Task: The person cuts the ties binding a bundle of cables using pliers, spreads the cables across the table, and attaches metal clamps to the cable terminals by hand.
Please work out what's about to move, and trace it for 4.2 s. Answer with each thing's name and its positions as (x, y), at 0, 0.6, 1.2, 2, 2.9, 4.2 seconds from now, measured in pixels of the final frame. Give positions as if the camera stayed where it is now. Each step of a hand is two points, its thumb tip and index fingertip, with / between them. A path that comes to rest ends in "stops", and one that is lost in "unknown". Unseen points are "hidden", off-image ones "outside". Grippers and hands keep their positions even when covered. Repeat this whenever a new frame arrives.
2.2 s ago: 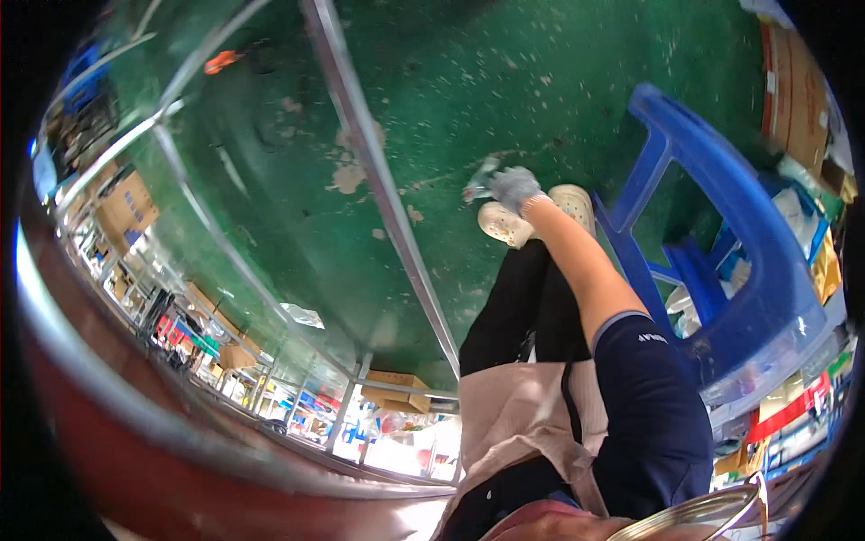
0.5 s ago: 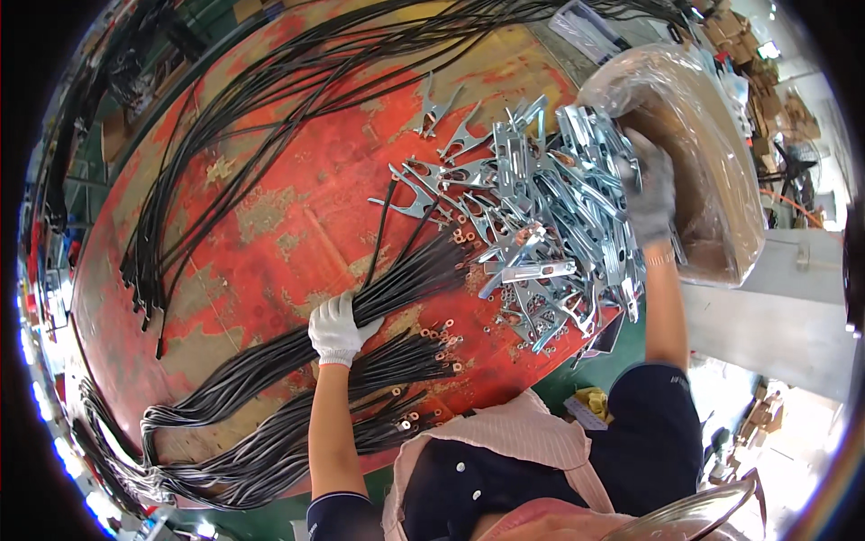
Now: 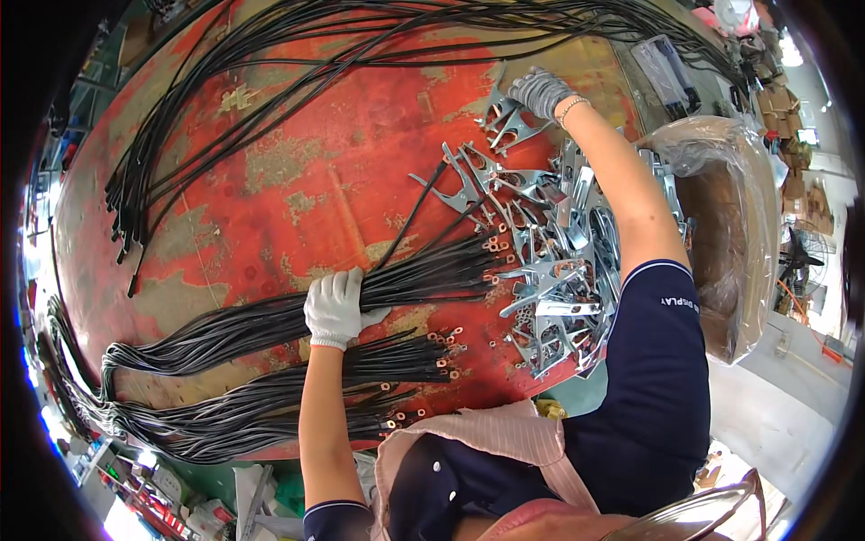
handful of silver metal clamps: hidden hidden hidden hidden (496, 175) (495, 201)
right hand: (525, 97)/(517, 94) (680, 226)/(688, 198) (500, 174)/(509, 128) (494, 127)/(514, 117) (681, 221)/(690, 199) (514, 200)/(485, 164)

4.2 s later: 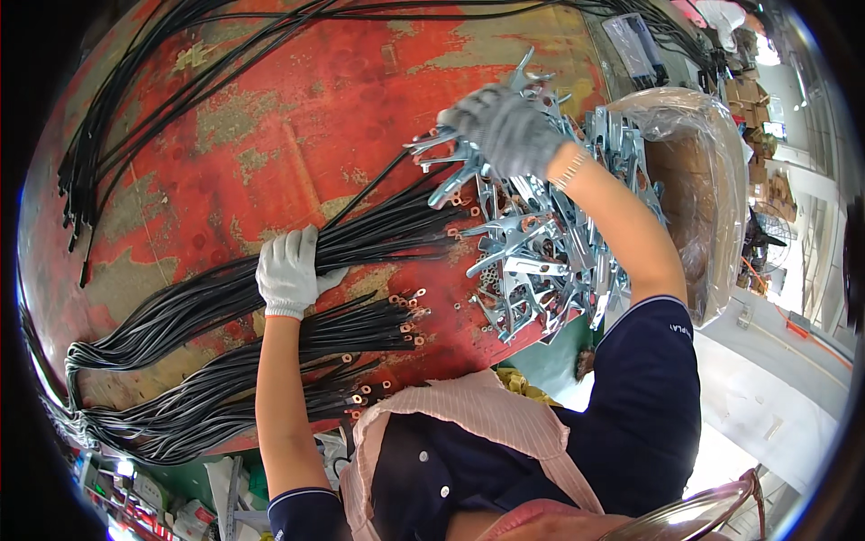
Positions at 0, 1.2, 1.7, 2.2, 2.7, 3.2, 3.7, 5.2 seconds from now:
left hand: (341, 268)/(311, 231) (331, 265)/(307, 228) (329, 262)/(304, 224) (329, 259)/(305, 223) (328, 257)/(306, 222) (323, 256)/(302, 221) (329, 258)/(307, 221) (333, 245)/(304, 208)
right hand: (478, 154)/(448, 115) (633, 247)/(686, 183) (651, 241)/(692, 210) (598, 297)/(606, 269) (616, 284)/(669, 274) (632, 311)/(687, 279) (567, 259)/(628, 218) (425, 345)/(432, 330)

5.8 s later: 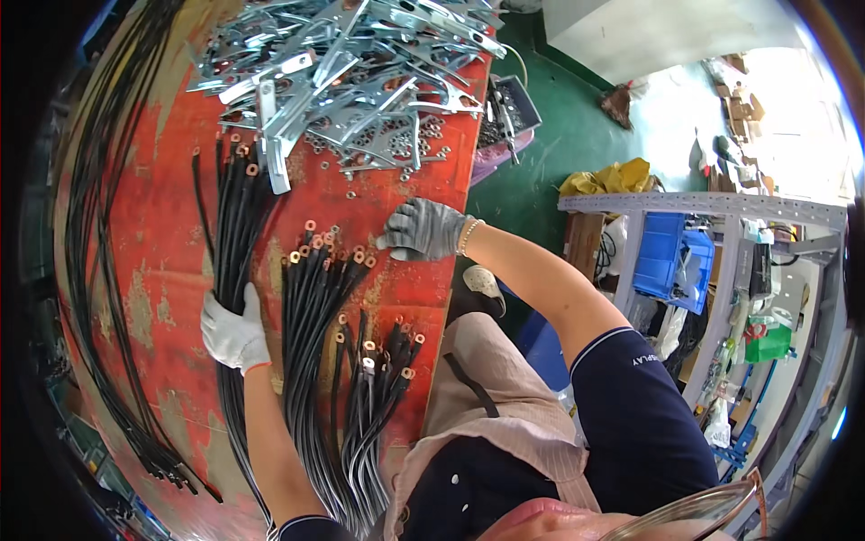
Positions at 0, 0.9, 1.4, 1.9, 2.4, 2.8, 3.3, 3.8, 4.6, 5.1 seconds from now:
bundle of black cables with copper lugs: (230, 338) (205, 356) (239, 351) (270, 359) (254, 361) (248, 366) (255, 382) (272, 406) (293, 364) (344, 254)
silver metal spring clamp: (449, 99) (449, 99) (449, 99) (449, 99) (446, 79) (474, 91) (274, 265) (256, 176) (422, 129) (435, 113)
left hand: (246, 287)/(208, 294) (254, 287)/(216, 293) (247, 296)/(209, 304) (260, 278)/(222, 305) (262, 277)/(223, 295) (261, 287)/(225, 306) (266, 276)/(233, 293) (293, 271)/(256, 291) (322, 299)/(284, 320) (306, 257)/(264, 265)
right hand: (397, 258)/(384, 241) (410, 258)/(393, 244) (412, 270)/(386, 257) (463, 115)/(462, 79) (473, 105)/(470, 85) (491, 114)/(486, 98) (277, 230)/(272, 245) (295, 184)/(268, 179) (430, 163)/(404, 142) (439, 145)/(420, 130)

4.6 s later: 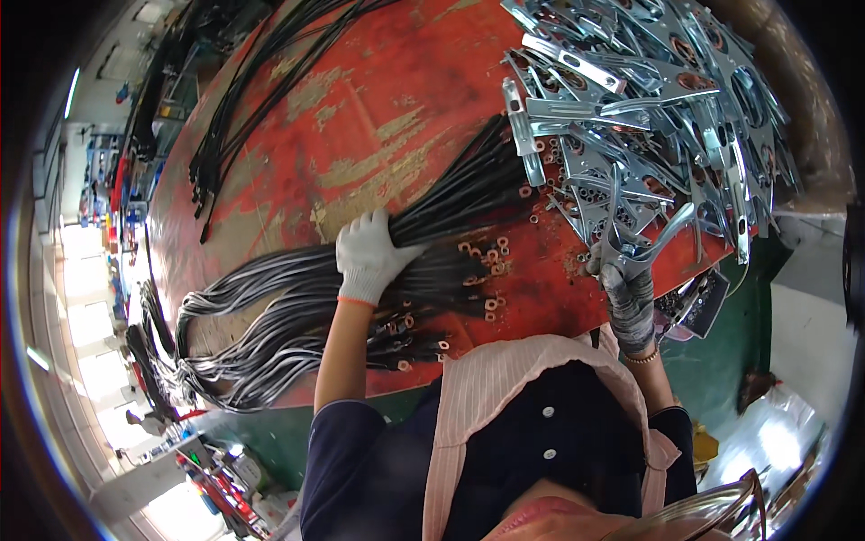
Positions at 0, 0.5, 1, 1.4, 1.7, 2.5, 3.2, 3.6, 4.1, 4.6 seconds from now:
bundle of black cables with copper lugs: (338, 261) (458, 260) (458, 260) (458, 260) (458, 260) (295, 276) (288, 276) (296, 269) (284, 284) (419, 249)
silver metal spring clamp: (632, 241) (655, 242) (666, 263) (659, 256) (645, 256) (628, 254) hidden hidden (646, 234) (676, 252)
silver metal spring clamp: (523, 131) (523, 131) (468, 50) outside hidden hidden hidden hidden hidden hidden
left hand: (425, 246)/(384, 222) (448, 211)/(417, 175) (466, 69)/(465, 58) (687, 28)/outside (671, 65)/(645, 15) (326, 257)/(310, 248) (312, 259)/(294, 257) (396, 255)/(368, 239) (370, 270)/(356, 255) (314, 264)/(313, 255)
right hand: (607, 270)/(610, 230) (629, 267)/(630, 237) (639, 286)/(649, 249) (625, 279)/(638, 237) (623, 278)/(634, 240) (647, 260)/(650, 221) unknown

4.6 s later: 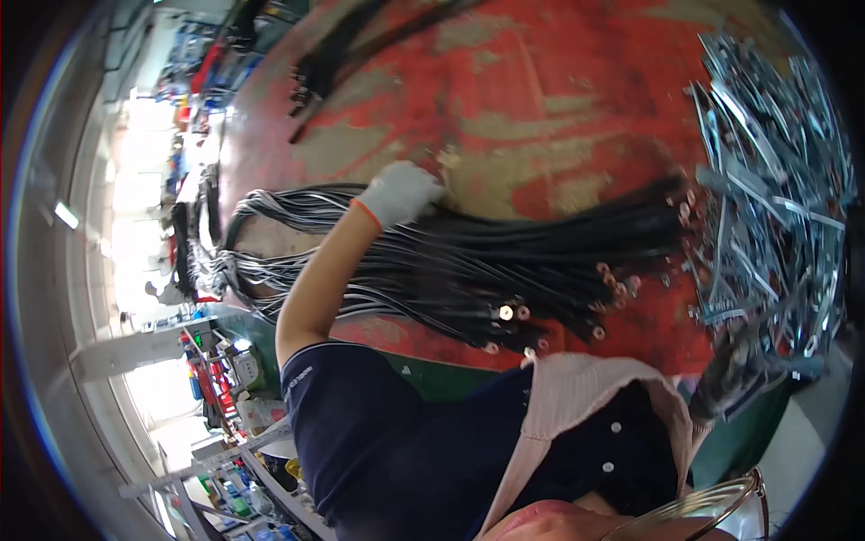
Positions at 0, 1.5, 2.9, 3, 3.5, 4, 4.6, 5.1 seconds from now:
silver metal spring clamp: (760, 345) (758, 354) (671, 350) (667, 351) (699, 343) (670, 367) (622, 337) (630, 319)
single black cable with copper lug: (432, 210) (556, 240) (557, 249) (554, 247) (552, 244) (552, 247) (550, 243) (523, 235)
left hand: (431, 208)/(432, 199) (636, 293)/(647, 266) (608, 306)/(623, 295) (605, 305)/(618, 296) (609, 291)/(621, 279) (612, 311)/(623, 297) (594, 336)/(613, 311) (572, 304)/(582, 283)
right hand: (739, 349)/(757, 326) (754, 387)/(769, 351) (688, 372)/(711, 343) (684, 372)/(708, 340) (721, 362)/(727, 329) (690, 395)/(710, 363) (644, 360)/(660, 325) (655, 350)/(671, 308)

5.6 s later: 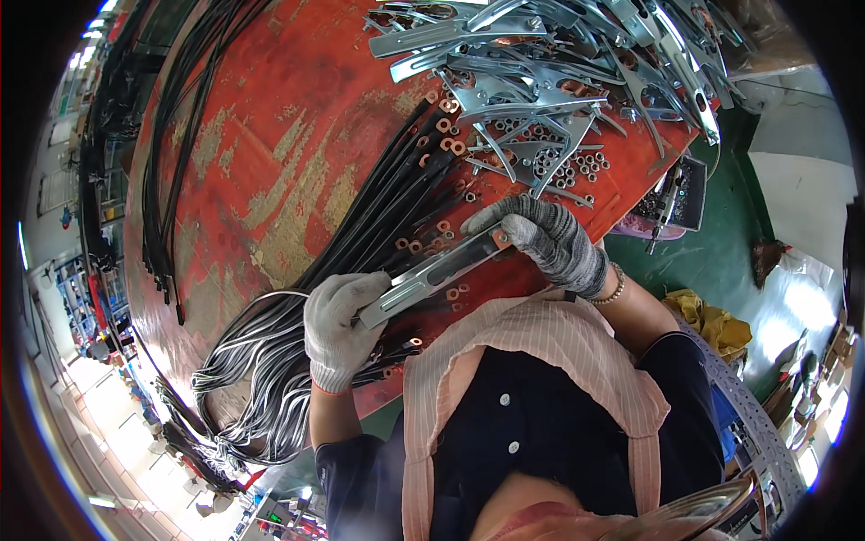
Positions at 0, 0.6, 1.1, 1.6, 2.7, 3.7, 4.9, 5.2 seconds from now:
silver metal spring clamp: (439, 270) (478, 249) (488, 244) (485, 241) (486, 244) (487, 238) (311, 46) (311, 46)
single black cable with copper lug: (300, 293) (337, 291) (357, 296) (359, 293) (354, 296) (359, 287) (234, 237) (234, 237)
small steel nut: hidden hidden (591, 201) (538, 245) (521, 237) (521, 232) hidden hidden
left hand: (394, 303)/(382, 284) (454, 281)/(488, 245) (469, 274)/(511, 239) (468, 275)/(512, 239) (465, 279)/(509, 239) (467, 270)/(507, 238) (298, 161)/(285, 148) (255, 320)/(257, 307)
right hand: (503, 228)/(474, 228) (520, 229)/(495, 227) (596, 215)/(593, 192) (546, 253)/(542, 235) (516, 264)/(514, 226) (552, 253)/(545, 241) (680, 133)/(690, 116) (669, 147)/(685, 123)

